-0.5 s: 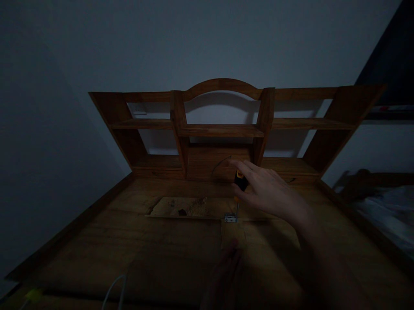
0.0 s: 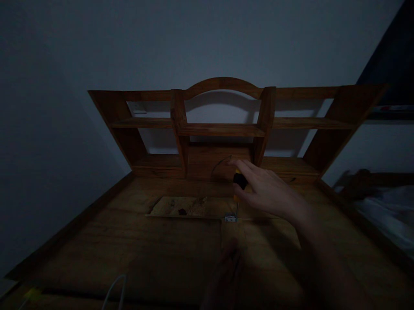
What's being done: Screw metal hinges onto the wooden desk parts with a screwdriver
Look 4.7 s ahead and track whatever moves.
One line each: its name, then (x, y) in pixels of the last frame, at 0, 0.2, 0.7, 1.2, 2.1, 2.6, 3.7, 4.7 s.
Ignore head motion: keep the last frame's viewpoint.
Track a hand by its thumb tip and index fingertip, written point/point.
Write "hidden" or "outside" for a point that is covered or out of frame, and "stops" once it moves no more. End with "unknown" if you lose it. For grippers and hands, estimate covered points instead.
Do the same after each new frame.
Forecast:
yellow and black screwdriver: (237, 195) (237, 194) (239, 194) (239, 197) (240, 195) (253, 182) (308, 239) (309, 240)
left hand: (227, 262)/(233, 247) (226, 262)/(233, 246) (227, 262)/(233, 246) (228, 262)/(234, 246) (227, 261)/(234, 247) (229, 261)/(236, 245) (236, 263)/(242, 243) (237, 262)/(242, 242)
right hand: (236, 184)/(231, 167) (235, 185)/(228, 170) (236, 178)/(227, 167) (236, 184)/(224, 168) (235, 182)/(228, 169) (254, 170)/(251, 154) (333, 242)/(327, 234) (251, 227)/(237, 214)

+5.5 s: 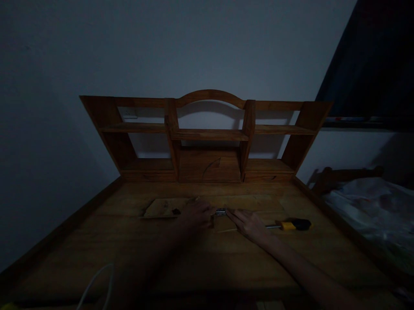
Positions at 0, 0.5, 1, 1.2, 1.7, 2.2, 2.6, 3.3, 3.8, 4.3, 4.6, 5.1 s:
small wooden block with metal hinge: (224, 224) (224, 224) (225, 221) (225, 222) (224, 221) (225, 218) (221, 203) (220, 200) (221, 207) (223, 220) (223, 224) (224, 212)
left hand: (210, 221)/(218, 212) (213, 220)/(219, 215) (213, 221)/(219, 216) (213, 221)/(219, 216) (212, 219)/(218, 214) (213, 219)/(219, 215) (212, 208)/(213, 205) (208, 207)/(217, 201) (204, 209)/(216, 212) (204, 220)/(215, 230) (209, 222)/(216, 232) (206, 216)/(218, 220)
right hand: (239, 221)/(225, 214) (235, 220)/(225, 213) (235, 220)/(226, 214) (235, 220)/(226, 214) (237, 219)/(226, 212) (236, 220)/(228, 213) (232, 210)/(231, 202) (232, 207)/(227, 202) (239, 204)/(233, 210) (240, 211)/(244, 230) (239, 216)/(243, 234) (243, 204)/(240, 217)

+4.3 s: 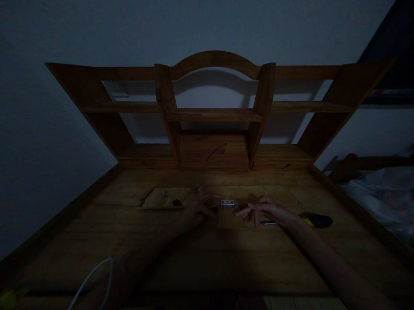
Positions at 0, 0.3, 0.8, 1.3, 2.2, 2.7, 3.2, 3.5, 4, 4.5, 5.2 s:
small wooden block with metal hinge: (229, 216) (229, 220) (231, 208) (227, 192) (231, 215) (231, 213) (227, 192) stops
left hand: (208, 211)/(219, 222) (213, 214)/(221, 225) (210, 207)/(223, 213) (212, 203)/(219, 190) (206, 210)/(218, 219) (213, 204)/(222, 203) (214, 201)/(220, 188) (213, 202)/(222, 195) (210, 202)/(221, 193) (210, 204)/(222, 195) (212, 204)/(223, 193)
right hand: (249, 205)/(253, 225) (247, 210)/(251, 229) (252, 197)/(248, 211) (251, 196)/(239, 192) (253, 209)/(247, 221) (254, 215)/(245, 220) (252, 205)/(236, 194) (249, 207)/(235, 192) stops

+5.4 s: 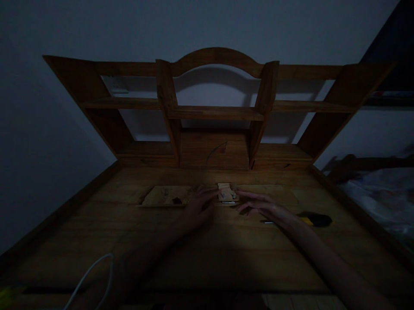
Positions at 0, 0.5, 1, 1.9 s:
small wooden block with metal hinge: (226, 192) (229, 197) (233, 219) (228, 219)
left hand: (213, 203)/(222, 191) (215, 199)/(216, 194) (219, 217)/(229, 198) (211, 209)/(215, 186)
right hand: (248, 204)/(237, 193) (254, 202)/(244, 202) (253, 215)/(251, 228) (265, 196)/(264, 206)

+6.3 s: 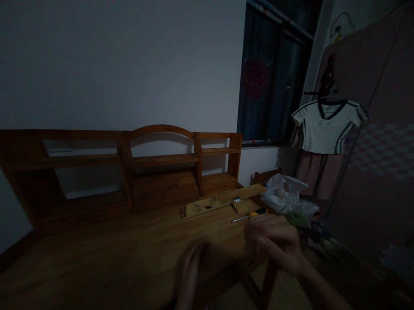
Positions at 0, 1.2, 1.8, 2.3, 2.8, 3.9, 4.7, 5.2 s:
yellow and black screwdriver: (252, 214) (255, 222) (263, 223) (228, 232) (219, 216) (198, 185) (175, 199) (173, 201)
small wooden block with metal hinge: (241, 208) (241, 208) (231, 217) (174, 243) (177, 245) (180, 244) stops
long wooden plank: (227, 199) (230, 199) (215, 207) (156, 230) (162, 230) (164, 223) stops
left hand: (203, 251)/(206, 250) (222, 210)/(218, 199) (208, 218)/(205, 204) (140, 247)/(139, 226) (145, 247)/(145, 226) (163, 219)/(166, 219) (166, 223)/(171, 218) (165, 223)/(171, 218)

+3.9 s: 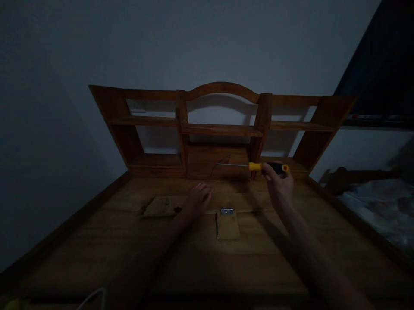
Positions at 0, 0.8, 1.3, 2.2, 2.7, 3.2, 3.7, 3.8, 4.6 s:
yellow and black screwdriver: (254, 166) (227, 177) (225, 178) stops
left hand: (211, 191)/(214, 192) (214, 197)/(219, 194) (214, 197)/(219, 194) (213, 197)/(219, 194) (213, 197)/(219, 193) (213, 198)/(219, 194) (213, 204)/(224, 202) stops
right hand: (265, 162)/(272, 162) (222, 170)/(229, 161) (221, 171)/(226, 162) (216, 172)/(225, 162) (223, 171)/(221, 158) (221, 169)/(225, 159) (221, 167)/(225, 157) (222, 167)/(224, 158) (218, 170)/(224, 160)

